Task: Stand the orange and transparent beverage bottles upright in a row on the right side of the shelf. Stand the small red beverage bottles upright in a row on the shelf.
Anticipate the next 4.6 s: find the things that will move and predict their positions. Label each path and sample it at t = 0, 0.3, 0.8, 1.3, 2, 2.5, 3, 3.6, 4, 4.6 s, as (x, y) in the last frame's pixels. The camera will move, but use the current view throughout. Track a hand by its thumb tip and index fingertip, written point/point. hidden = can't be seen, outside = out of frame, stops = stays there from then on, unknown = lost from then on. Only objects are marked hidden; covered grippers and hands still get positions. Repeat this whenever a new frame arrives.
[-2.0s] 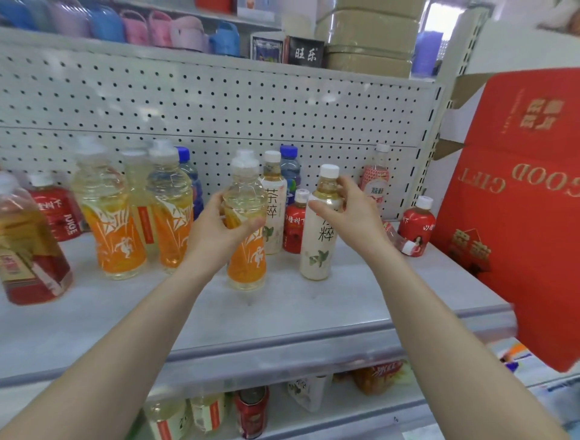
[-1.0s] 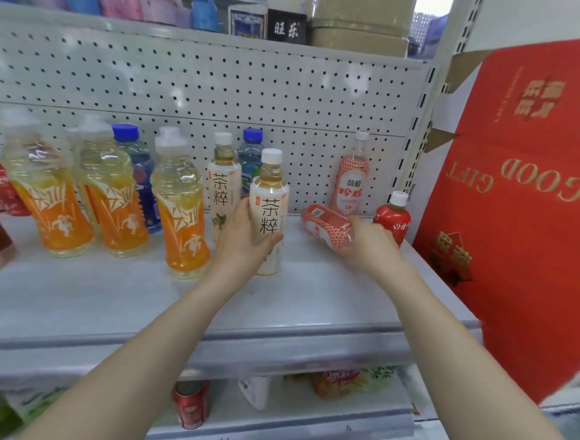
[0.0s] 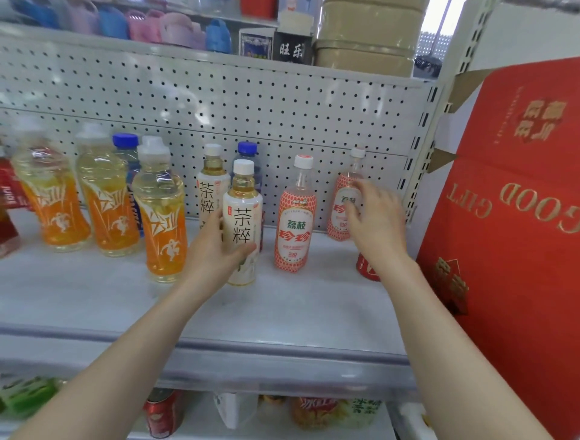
white-label tea bottle: (241, 224) (243, 222) (243, 222) (243, 222) (273, 227) (282, 233) stops
small red juice bottle: (367, 265) (373, 254) (350, 257) (349, 254) (354, 269) (337, 268) (335, 274) (301, 272) (147, 295) outside
small red juice bottle: (241, 213) (241, 213) (241, 213) (241, 213) (241, 213) (252, 222) (249, 233) (192, 246) outside outside
left hand: (254, 243)/(233, 210) (256, 244)/(234, 211) (250, 244)/(231, 208) (252, 245)/(232, 210) (287, 251)/(267, 220) (253, 208)/(246, 193) (259, 223)/(240, 203) (202, 237)/(162, 208) outside outside
right hand: (349, 201)/(356, 182) (368, 230)/(385, 220) (345, 239)/(363, 224) (352, 226)/(364, 223) (335, 261)/(352, 227) (321, 263)/(342, 225) (317, 283)/(342, 243) (283, 274)/(303, 238) (122, 308)/(159, 255) outside

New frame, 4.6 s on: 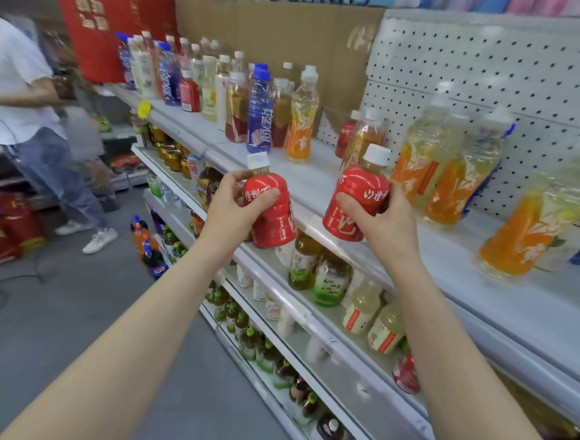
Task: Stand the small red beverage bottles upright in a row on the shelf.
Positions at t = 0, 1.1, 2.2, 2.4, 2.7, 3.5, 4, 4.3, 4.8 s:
small red juice bottle: (357, 197) (313, 158) (329, 153) stops
small red juice bottle: (269, 204) (280, 149) (292, 151) stops
orange drink bottle with white cap: (303, 116) (303, 116) (303, 116) (303, 116) (307, 107) (305, 39) (362, 170) (487, 229) outside
orange drink bottle with white cap: (420, 156) (420, 156) (420, 156) (420, 156) (420, 156) (403, 130) (443, 256) outside outside
left hand: (275, 188)/(254, 169) (280, 142)/(279, 122) (289, 128)/(287, 113) (296, 93)/(293, 80) (312, 108)/(309, 91) (308, 15)/(315, 3) (373, 147)/(383, 124) (511, 207)/(517, 176) outside
right hand: (339, 197)/(368, 177) (299, 155)/(329, 142) (333, 137)/(335, 133) (378, 132)/(382, 127) (396, 153)/(436, 156) (386, 122)/(416, 124) (426, 235)/(467, 255) outside outside

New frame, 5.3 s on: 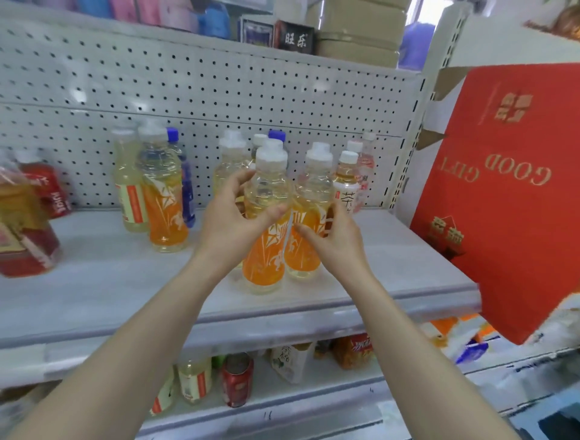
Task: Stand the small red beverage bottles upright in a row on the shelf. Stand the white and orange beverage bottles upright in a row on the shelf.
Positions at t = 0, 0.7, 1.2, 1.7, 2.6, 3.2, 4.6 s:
orange drink bottle with white cap: (230, 172) (230, 172) (230, 172) (233, 199) (244, 216) stops
white-label tea bottle: (345, 189) (345, 189) (349, 211) (370, 225) (308, 252) (119, 225) (105, 224)
orange drink bottle with white cap: (266, 220) (283, 219) (282, 219) (281, 213) stops
orange drink bottle with white cap: (309, 215) (322, 215) stops
white-label tea bottle: (259, 145) (259, 145) (259, 145) (259, 145) hidden hidden (195, 194)
left hand: (286, 204)/(255, 166) (306, 199)/(262, 167) (307, 199)/(260, 166) (246, 195)/(220, 182) (206, 136)/(210, 137) (133, 246)/(118, 214) (118, 242)/(102, 216)
right hand: (294, 223)/(316, 196) (351, 196)/(358, 183) (347, 173)/(352, 173) (362, 192)/(372, 179) (291, 209)/(314, 187) (156, 95)/(178, 88) (193, 154)/(178, 121)

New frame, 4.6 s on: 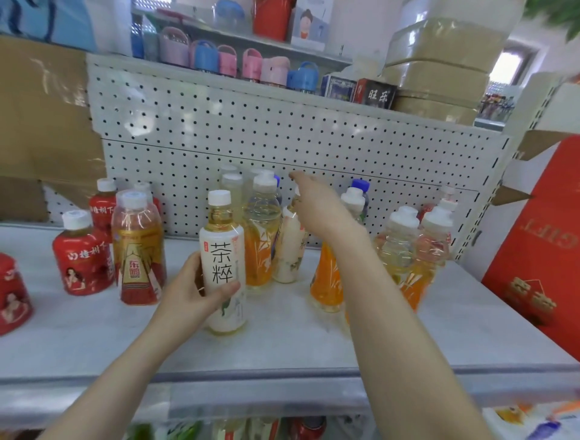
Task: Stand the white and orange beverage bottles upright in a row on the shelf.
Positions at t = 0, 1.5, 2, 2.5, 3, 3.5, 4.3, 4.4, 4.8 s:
white-label tea bottle: (223, 266) (20, 307) hidden hidden outside outside outside outside outside
white-label tea bottle: (290, 238) (186, 291) outside outside outside outside outside outside outside
left hand: (237, 286)/(221, 258) (64, 336)/(14, 292) unknown
right hand: (302, 204)/(289, 172) (162, 306)/(203, 258) outside outside outside outside outside outside outside

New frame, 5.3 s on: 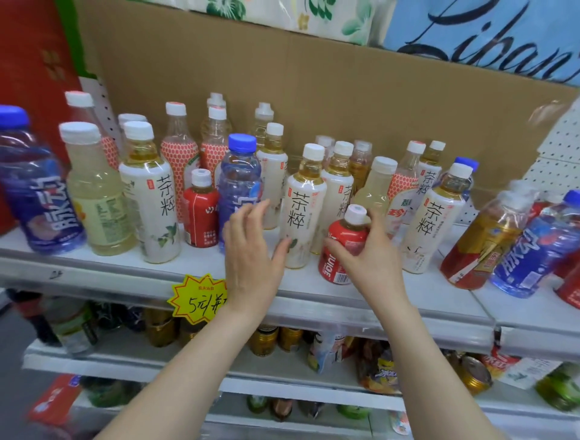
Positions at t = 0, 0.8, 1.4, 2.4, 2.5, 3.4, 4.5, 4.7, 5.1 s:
small red juice bottle: (343, 248) (339, 245) (359, 236) outside outside outside outside stops
small red juice bottle: (201, 211) (207, 204) (201, 209) outside outside outside outside stops
left hand: (286, 235)/(260, 200) (216, 209)/(195, 178) (220, 225)/(187, 176) outside outside outside outside outside outside
right hand: (327, 238)/(360, 208) (319, 246)/(356, 217) (335, 234)/(377, 216) outside outside outside outside outside outside

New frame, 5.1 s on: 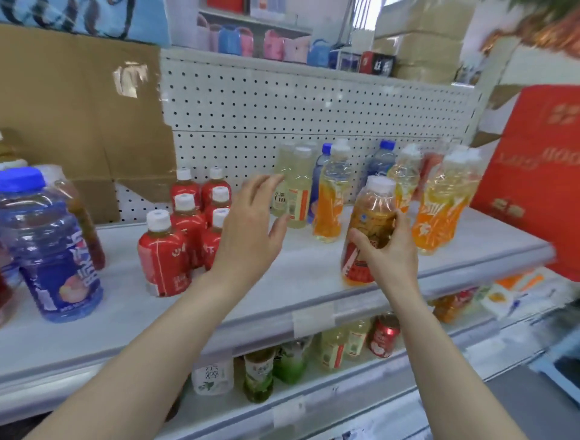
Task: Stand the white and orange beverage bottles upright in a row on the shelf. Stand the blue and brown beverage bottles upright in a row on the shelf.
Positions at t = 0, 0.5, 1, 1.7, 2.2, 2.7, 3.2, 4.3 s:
orange drink bottle with white cap: (332, 193) (361, 187) (448, 162) (448, 162) (448, 162) (448, 162) hidden hidden
brown energy drink bottle: (370, 232) (393, 229) (391, 228) (386, 226) (376, 216) (262, 288) (40, 350) outside
blue drink bottle: (320, 180) (320, 180) (332, 167) (335, 191) (304, 207) (129, 345) outside outside
left hand: (284, 213)/(278, 174) (346, 201)/(329, 187) (353, 174)/(340, 148) (357, 195)/(339, 165) (327, 191)/(293, 174) (105, 322)/(80, 301) outside unknown
right hand: (350, 228)/(387, 206) (389, 228)/(410, 202) (390, 226)/(408, 198) (385, 225)/(404, 198) (379, 216)/(395, 189) (249, 314)/(277, 261) outside/(16, 321) outside

